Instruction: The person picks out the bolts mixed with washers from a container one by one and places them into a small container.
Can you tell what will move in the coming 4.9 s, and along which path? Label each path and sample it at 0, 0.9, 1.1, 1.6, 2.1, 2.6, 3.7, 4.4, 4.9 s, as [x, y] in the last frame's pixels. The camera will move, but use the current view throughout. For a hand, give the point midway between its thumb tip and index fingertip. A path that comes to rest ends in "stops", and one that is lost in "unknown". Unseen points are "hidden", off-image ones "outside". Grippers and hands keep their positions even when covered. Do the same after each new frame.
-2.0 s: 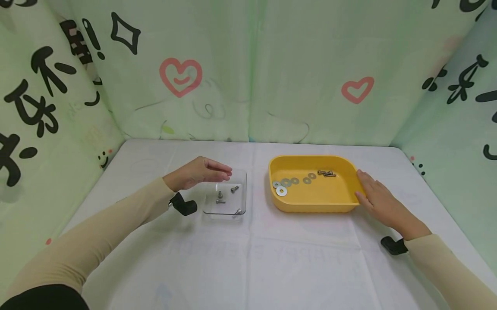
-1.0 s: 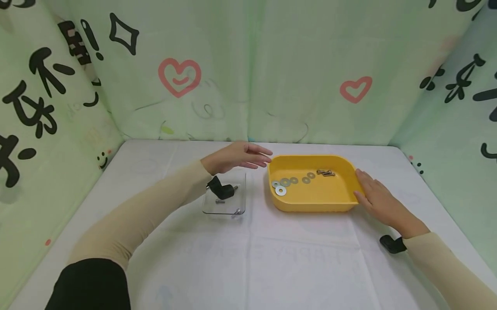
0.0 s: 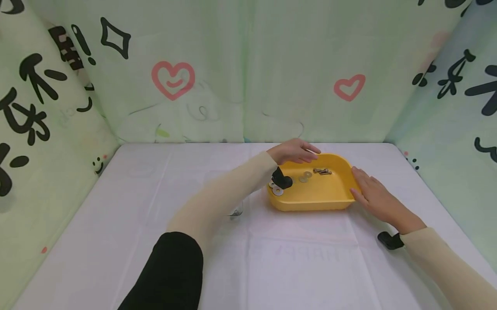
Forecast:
silver bolt: [325, 174] [325, 174] hidden hidden hidden [330, 185] [332, 187] [336, 180] [334, 168]
left hand: [324, 156] [332, 168] [333, 171] [334, 172] [336, 175] [335, 183] [336, 188] [339, 181] [337, 170]

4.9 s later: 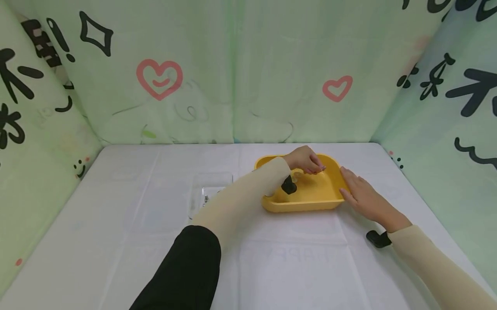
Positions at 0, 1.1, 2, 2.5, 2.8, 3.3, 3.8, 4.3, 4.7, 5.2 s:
silver bolt: [324, 168] [304, 158] [242, 165] [219, 170] [213, 172] [211, 198] stops
left hand: [326, 170] [308, 163] [248, 169] [226, 175] [220, 175] [216, 172] [220, 167] [248, 153] [284, 150] [312, 156]

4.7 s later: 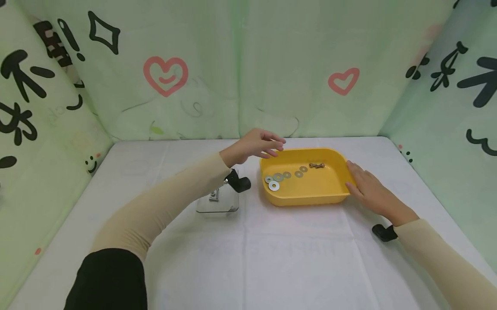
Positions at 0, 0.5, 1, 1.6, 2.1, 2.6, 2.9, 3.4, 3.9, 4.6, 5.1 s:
silver bolt: [320, 165] [320, 165] [320, 165] [320, 165] [324, 167] [327, 168] [328, 169] [330, 175] [331, 178] [332, 172] [330, 165]
left hand: [289, 145] [318, 151] [329, 153] [329, 157] [331, 163] [329, 167] [331, 172] [335, 177] [336, 178] [336, 174] [334, 168]

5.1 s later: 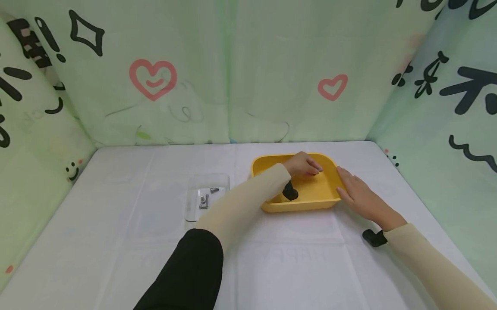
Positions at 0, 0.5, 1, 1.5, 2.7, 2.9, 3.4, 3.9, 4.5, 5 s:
silver bolt: [321, 170] [326, 161] [316, 155] [286, 154] [214, 177] [209, 182] [209, 186] [218, 216] stops
left hand: [325, 172] [331, 164] [320, 158] [292, 157] [222, 177] [218, 180] [216, 185] [218, 185] [219, 181] [236, 167]

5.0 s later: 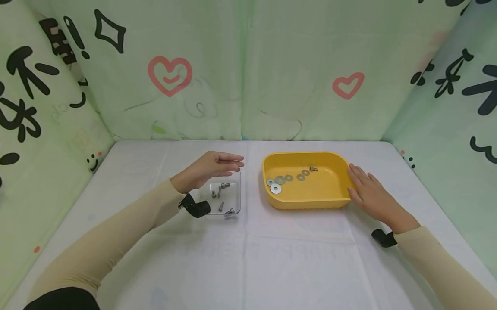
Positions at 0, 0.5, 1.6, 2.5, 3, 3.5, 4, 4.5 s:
silver bolt: [313, 169] [313, 169] [313, 169] [317, 172] [318, 176] stops
left hand: [248, 163] [284, 153] [325, 164] [322, 172] stops

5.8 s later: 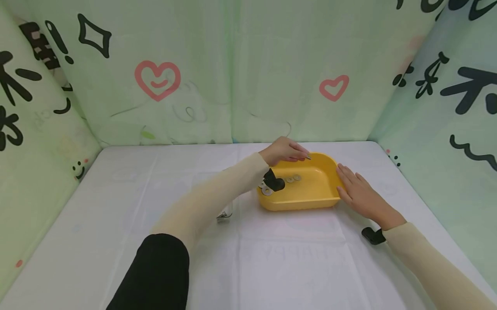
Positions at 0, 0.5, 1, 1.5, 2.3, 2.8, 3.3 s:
silver bolt: [308, 158] [288, 148] [265, 144] [233, 158] [213, 184] [217, 200] [217, 200]
left hand: [312, 155] [293, 145] [269, 143] [238, 157] [218, 182] [218, 181] unknown

